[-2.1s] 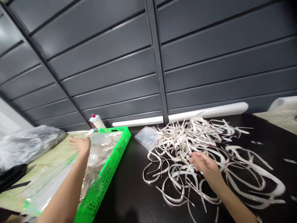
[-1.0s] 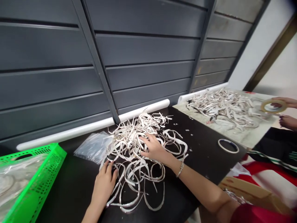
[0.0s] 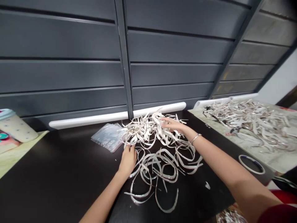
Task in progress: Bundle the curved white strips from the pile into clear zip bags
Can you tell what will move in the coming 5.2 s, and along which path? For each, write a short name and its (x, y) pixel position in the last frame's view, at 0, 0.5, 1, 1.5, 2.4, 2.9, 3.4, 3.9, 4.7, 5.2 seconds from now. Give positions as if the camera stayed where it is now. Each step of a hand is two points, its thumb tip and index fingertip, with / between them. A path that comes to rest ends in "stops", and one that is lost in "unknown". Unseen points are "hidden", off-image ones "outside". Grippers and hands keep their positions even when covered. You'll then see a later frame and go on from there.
pile of curved white strips: (155, 139) (157, 140) (158, 136) (156, 135) stops
stack of clear zip bags: (109, 136) (109, 136) (109, 136) (109, 136) (109, 136) (109, 136) (106, 135) (103, 143) (104, 143) (107, 146)
left hand: (135, 151)/(135, 146) (143, 208)/(147, 165) (156, 138)/(157, 128) (155, 159)/(153, 149) (145, 133)/(148, 129) (125, 149)/(127, 144) (117, 146)/(115, 144) (105, 158)/(108, 156) (116, 158)/(116, 150) (135, 158)/(142, 151)
right hand: (162, 124)/(160, 120) (185, 179)/(178, 150) (165, 134)/(163, 133) (175, 148)/(172, 134) (163, 127)/(160, 122) (159, 151)/(160, 152) (158, 152)/(160, 153) (175, 143)/(177, 147) (166, 151)/(165, 151) (157, 154)/(156, 158)

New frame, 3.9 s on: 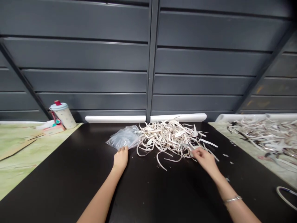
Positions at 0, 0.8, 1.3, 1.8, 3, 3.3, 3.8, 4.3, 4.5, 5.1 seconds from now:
bundle of curved white strips: hidden hidden (165, 153) (168, 160) (152, 157) (153, 156) (150, 170) (145, 161) (145, 162) (148, 172)
left hand: (125, 151)/(127, 151) (134, 153)/(134, 147) (150, 158)/(157, 152) (160, 165)/(164, 162) (141, 158)/(145, 159) (140, 158)/(144, 166) (142, 155)/(143, 159) (147, 160)/(150, 160) (148, 161)/(151, 159) (145, 160)/(147, 155)
right hand: (192, 152)/(194, 156) (182, 157)/(181, 157) (172, 159)/(171, 162) (175, 162)/(175, 164) (153, 159)/(154, 163) (160, 149)/(161, 154) (159, 157)/(158, 157) (164, 153)/(161, 155) (162, 155)/(160, 156) (158, 163)/(159, 161)

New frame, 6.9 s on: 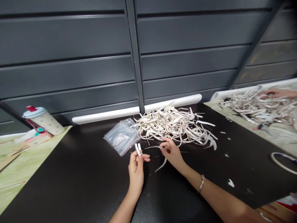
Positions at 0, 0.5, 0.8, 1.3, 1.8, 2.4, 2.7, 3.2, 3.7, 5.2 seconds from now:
bundle of curved white strips: (139, 151) (146, 153) (141, 152) (144, 152) (149, 155) (147, 156) (140, 157) (136, 143) (137, 125) (126, 124)
left hand: (141, 154)/(142, 152) (148, 156)/(149, 156) (145, 155)/(145, 153) (147, 156)/(147, 154) (151, 157)/(151, 156) (151, 158)/(153, 154) (140, 152)/(142, 151) (138, 140)/(142, 140) (140, 123)/(143, 123) (130, 122)/(132, 118)
right hand: (161, 149)/(160, 142) (156, 154)/(155, 152) (158, 165)/(163, 164) (160, 166)/(163, 166) (158, 159)/(167, 164) (154, 167)/(150, 169) (160, 146)/(156, 145) (156, 131)/(158, 135) (151, 129)/(154, 129) (158, 122)/(153, 122)

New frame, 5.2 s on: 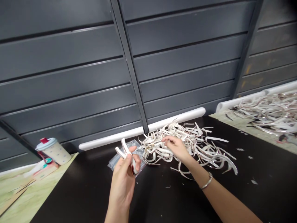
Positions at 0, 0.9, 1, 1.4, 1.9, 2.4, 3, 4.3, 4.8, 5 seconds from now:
bundle of curved white strips: (129, 155) (156, 164) (157, 164) (154, 162) (155, 162) (152, 163) (151, 163) hidden hidden hidden
left hand: (132, 154)/(134, 147) (172, 178)/(168, 171) (173, 178)/(170, 175) (167, 171)/(163, 178) (166, 171)/(161, 182) (162, 170)/(156, 183) (161, 169)/(157, 183) unknown
right hand: (163, 145)/(158, 146) (164, 159)/(157, 147) (163, 155)/(157, 147) (165, 149)/(160, 147) (169, 147)/(168, 154) (163, 158)/(162, 161) (164, 157)/(163, 160) (196, 137)/(195, 134) (172, 153)/(170, 156) (170, 150)/(169, 153)

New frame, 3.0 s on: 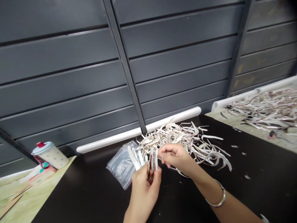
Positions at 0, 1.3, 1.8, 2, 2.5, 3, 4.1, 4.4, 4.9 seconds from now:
bundle of curved white strips: (148, 162) hidden hidden hidden (131, 159) (157, 169) (146, 168) (145, 168) (136, 163)
right hand: (159, 156)/(159, 159) (192, 136)/(191, 133) (169, 152)/(168, 155) (168, 150)/(167, 153) (165, 170)/(161, 162) (160, 170)/(158, 150) (173, 140)/(170, 140) (173, 142)/(174, 145) (168, 137)/(170, 136)

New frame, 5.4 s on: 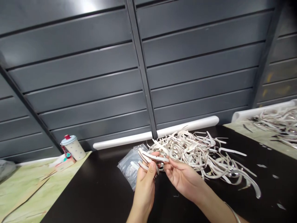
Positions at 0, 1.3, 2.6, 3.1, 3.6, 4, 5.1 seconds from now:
bundle of curved white strips: (147, 161) (162, 178) (201, 148) (181, 149) (176, 156) (179, 156) (196, 173)
clear zip bag: hidden hidden (143, 168) (166, 160) (171, 189) (174, 193) (165, 178)
left hand: (155, 161)/(157, 154) (160, 164)/(162, 158) (141, 161)/(140, 168) (162, 160)/(163, 170) (166, 167)/(162, 173) (161, 168)/(155, 176) (156, 168)/(157, 166)
right hand: (165, 159)/(167, 157) (164, 209)/(165, 214) (191, 150)/(185, 153) (168, 159)/(168, 162) (164, 175)/(172, 176) (173, 180)/(177, 181) (193, 174)/(190, 176)

